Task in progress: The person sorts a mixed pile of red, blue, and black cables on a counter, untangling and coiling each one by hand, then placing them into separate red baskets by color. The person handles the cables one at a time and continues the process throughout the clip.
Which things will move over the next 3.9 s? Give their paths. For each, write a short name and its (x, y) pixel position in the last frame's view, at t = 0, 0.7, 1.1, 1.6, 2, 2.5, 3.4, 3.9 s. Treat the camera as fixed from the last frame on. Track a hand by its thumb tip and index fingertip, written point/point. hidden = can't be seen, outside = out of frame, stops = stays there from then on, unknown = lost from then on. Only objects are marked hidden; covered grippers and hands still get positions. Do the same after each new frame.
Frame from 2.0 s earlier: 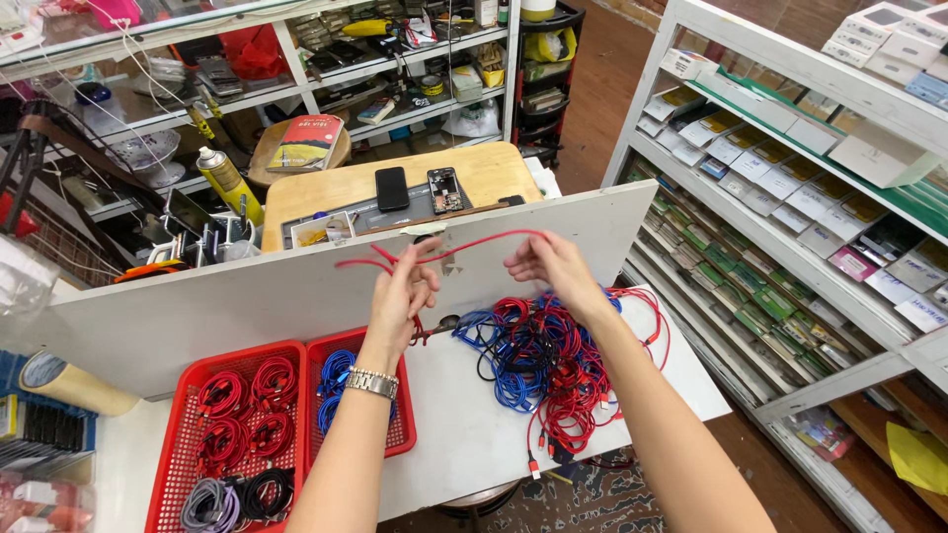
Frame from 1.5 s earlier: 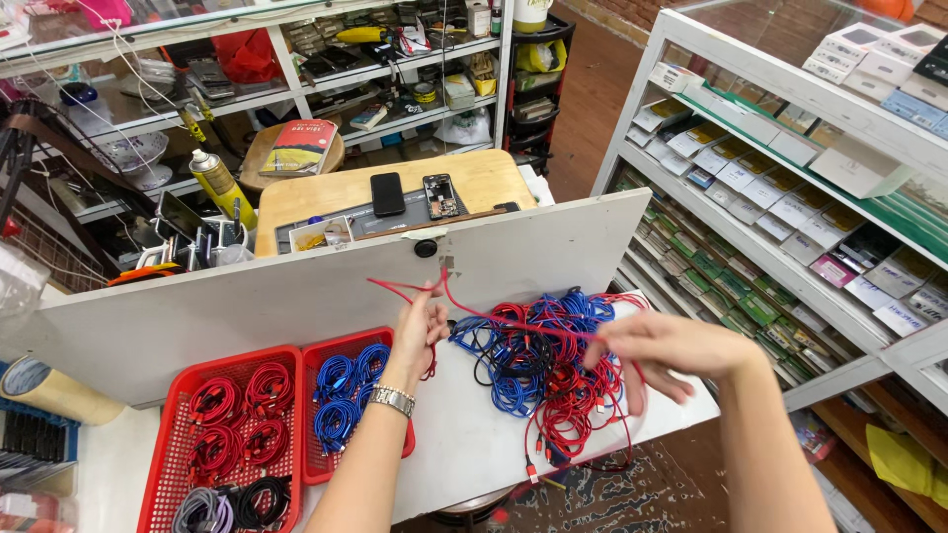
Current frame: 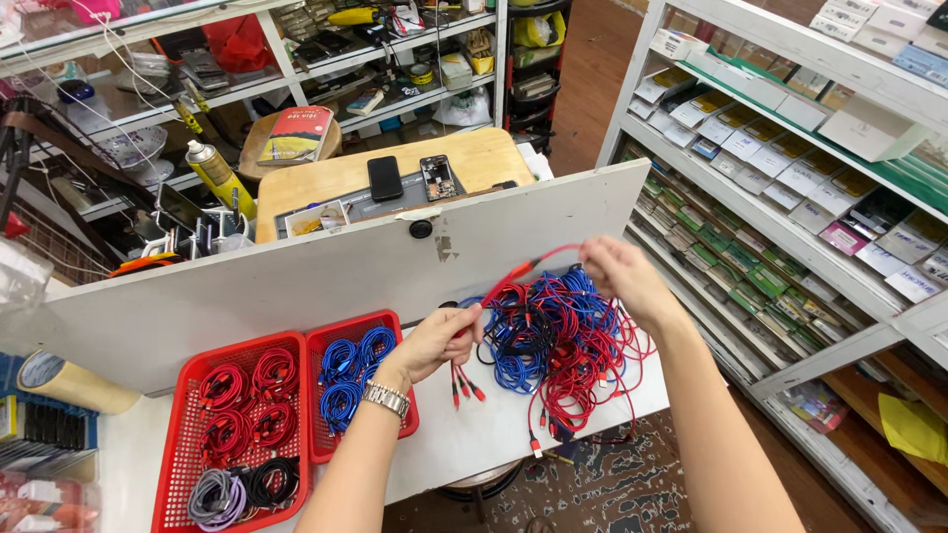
red charging cable: (489, 296) (484, 309) (489, 290) (517, 302) (478, 263) (516, 269) (495, 251) (475, 329)
left hand: (477, 302)/(479, 338) (483, 307)/(492, 332) (487, 274)/(504, 285) (516, 291)/(520, 326) (499, 261)/(497, 277) (520, 256)/(530, 274) (495, 231)/(511, 241) (489, 302)/(471, 336)
right hand: (588, 253)/(582, 270) (538, 291)/(524, 299) (491, 358)/(478, 371) (571, 242)/(560, 249) (498, 334)/(487, 347) (510, 310)/(502, 320) (490, 338)/(476, 348) (553, 278)/(546, 281)

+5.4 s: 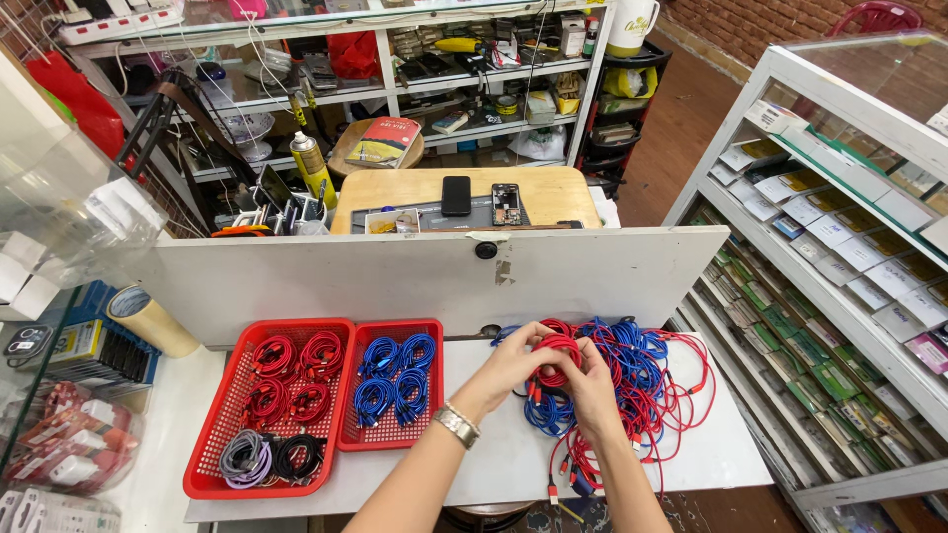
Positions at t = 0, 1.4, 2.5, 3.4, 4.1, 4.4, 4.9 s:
red charging cable: (555, 355) (370, 370) (314, 394) stops
black charging cable: hidden hidden hidden (568, 293) (477, 307) (510, 326) (512, 307)
left hand: (560, 355)/(562, 343) (352, 368)/(346, 365) (383, 321)/(382, 316) (568, 321)/(564, 320) (446, 268)/(453, 269) (496, 306)/(490, 322) (518, 247)/(534, 258)
right hand: (560, 352)/(561, 350) (386, 370)/(382, 373) (397, 337)/(397, 337) (606, 288)/(600, 275) (523, 333)/(511, 345) (590, 325)/(582, 344) (668, 392)/(656, 417)

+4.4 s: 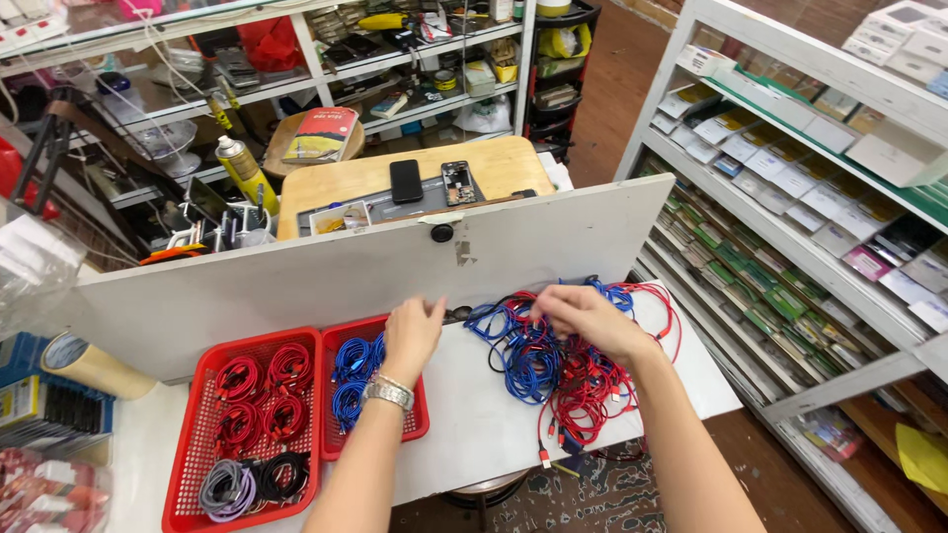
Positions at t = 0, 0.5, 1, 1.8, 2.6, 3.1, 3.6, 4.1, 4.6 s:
black charging cable: (467, 314) (465, 295) (509, 339) (514, 325) (530, 304) (550, 305) (536, 335) (513, 293) (541, 327)
left hand: (450, 296)/(448, 312) (461, 232)/(479, 241) (542, 314)/(535, 334) (510, 296)/(527, 304) (535, 272)/(551, 285) (541, 278)/(559, 288) (546, 306)/(547, 340) (540, 297)/(537, 308) (541, 315)/(545, 329)
right hand: (544, 300)/(539, 320) (629, 350)/(622, 376) (604, 315)/(593, 318) (521, 354)/(515, 368) (527, 373)/(515, 391) (570, 343)/(559, 353) (603, 303)/(598, 312) (532, 355)/(524, 357) (563, 324)/(552, 315)

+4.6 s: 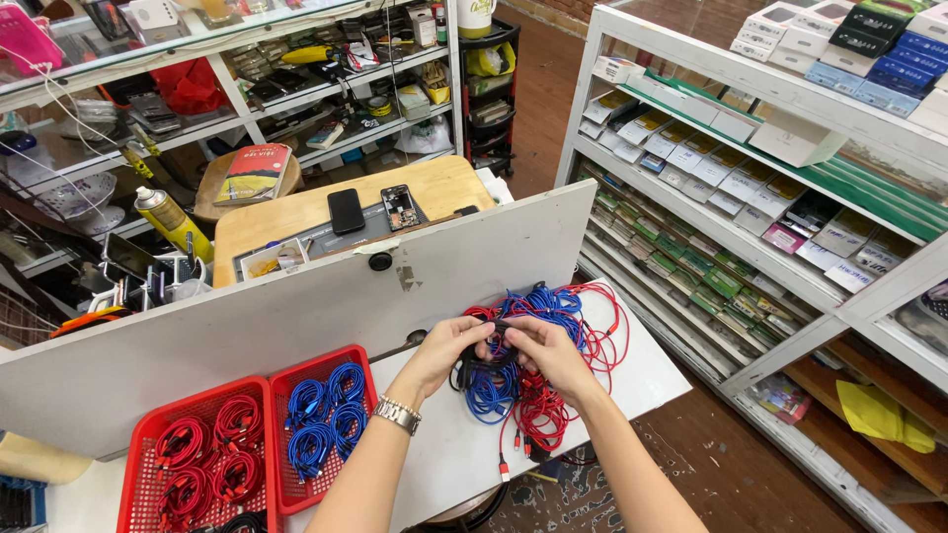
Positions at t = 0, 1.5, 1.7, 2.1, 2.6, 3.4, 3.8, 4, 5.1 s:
black charging cable: (489, 341) (487, 332) (493, 332) (472, 344) (353, 401) (254, 511) (251, 526) stops
left hand: (487, 329)/(493, 342) (481, 321)/(472, 321) (484, 324)/(479, 323) (460, 334)/(455, 326) (323, 404)/(324, 389) (207, 530)/(209, 518) (236, 456)/(236, 453) (293, 415)/(293, 411) (505, 341)/(504, 322)
right hand: (508, 335)/(498, 327) (511, 336)/(505, 333) (504, 333)/(515, 320) (482, 342)/(481, 341) (369, 392)/(362, 375) (254, 495)/(251, 487) (254, 457)/(255, 449) (301, 422)/(305, 418) (519, 370)/(522, 356)

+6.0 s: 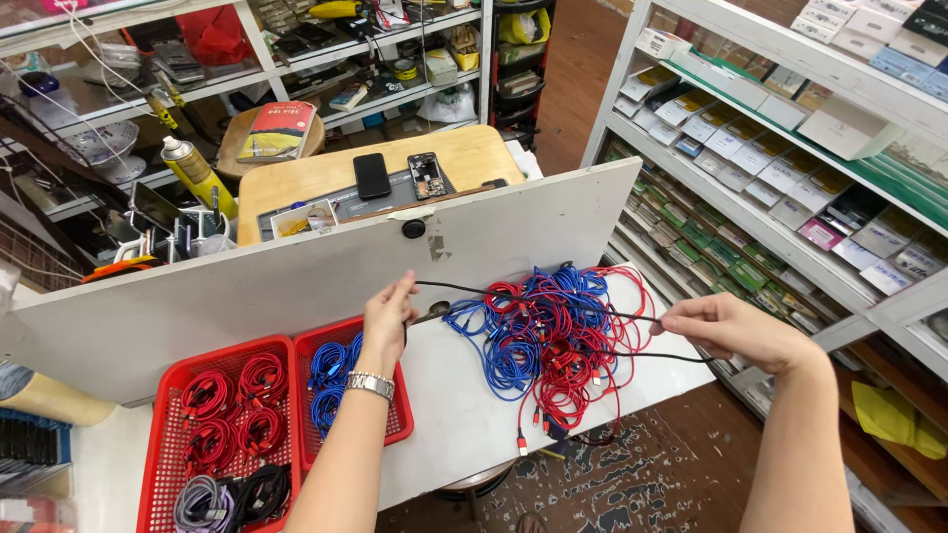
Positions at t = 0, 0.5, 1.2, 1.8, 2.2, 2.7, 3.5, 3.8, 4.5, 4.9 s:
black charging cable: (518, 299) (460, 311) (494, 308) (516, 330) (493, 267) (524, 259) (473, 271) (509, 319) (494, 336) (502, 333)
left hand: (409, 279)/(415, 295) (485, 286)/(488, 304) (488, 296)/(515, 311) (510, 308)/(535, 343) (510, 246)/(516, 253) (521, 244)/(536, 249) (500, 266)/(495, 278) (511, 300)/(504, 331) (495, 312)/(491, 331) (501, 315)/(504, 322)
right hand: (668, 322)/(661, 332) (604, 343)/(608, 312) (527, 296)/(521, 297) (588, 259)/(579, 270) (505, 346)/(488, 358) (531, 323)/(511, 330) (489, 336)/(475, 340) (562, 291)/(550, 280) (505, 330)/(505, 328) (512, 322)/(514, 325)

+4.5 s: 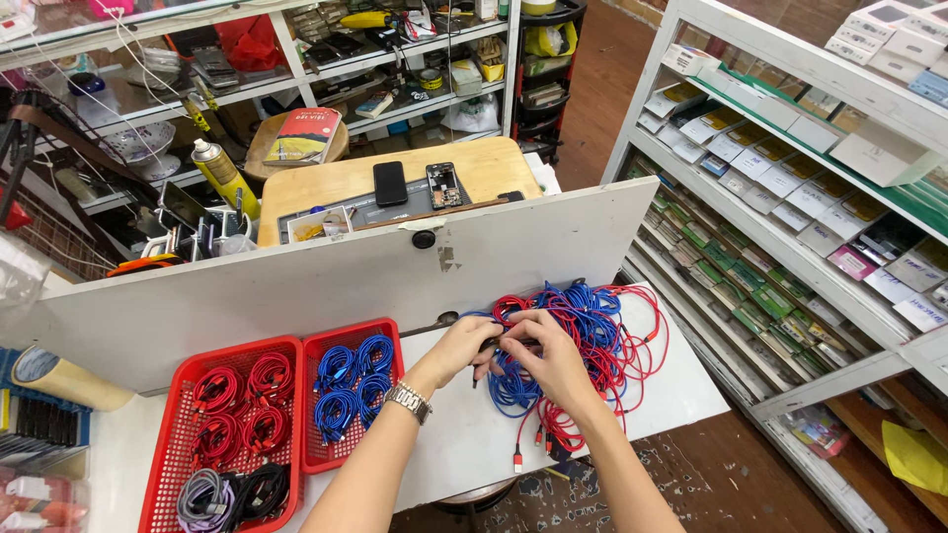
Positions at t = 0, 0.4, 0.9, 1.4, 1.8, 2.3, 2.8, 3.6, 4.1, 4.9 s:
black charging cable: (493, 349) (503, 347) (506, 336) (504, 340) (462, 349) (315, 386) (196, 482) (204, 494) stops
blue charging cable: hidden hidden hidden hidden hidden (505, 366) (505, 366) (505, 366) (517, 373) (528, 327)
left hand: (497, 325)/(492, 344) (504, 328)/(506, 335) (495, 339)/(492, 331) (494, 336)/(499, 335) (450, 346)/(446, 336) (307, 399)/(297, 388) (180, 499)/(168, 496) (332, 369)/(330, 369) (474, 361)/(472, 359) (500, 307)/(506, 313)
right hand: (504, 344)/(505, 342) (514, 336)/(516, 339) (520, 341)/(523, 330) (524, 334)/(516, 316) (487, 343)/(480, 341) (341, 378)/(339, 369) (211, 466)/(218, 448) (350, 356)/(354, 350) (521, 380)/(535, 365) (596, 268)/(593, 272)

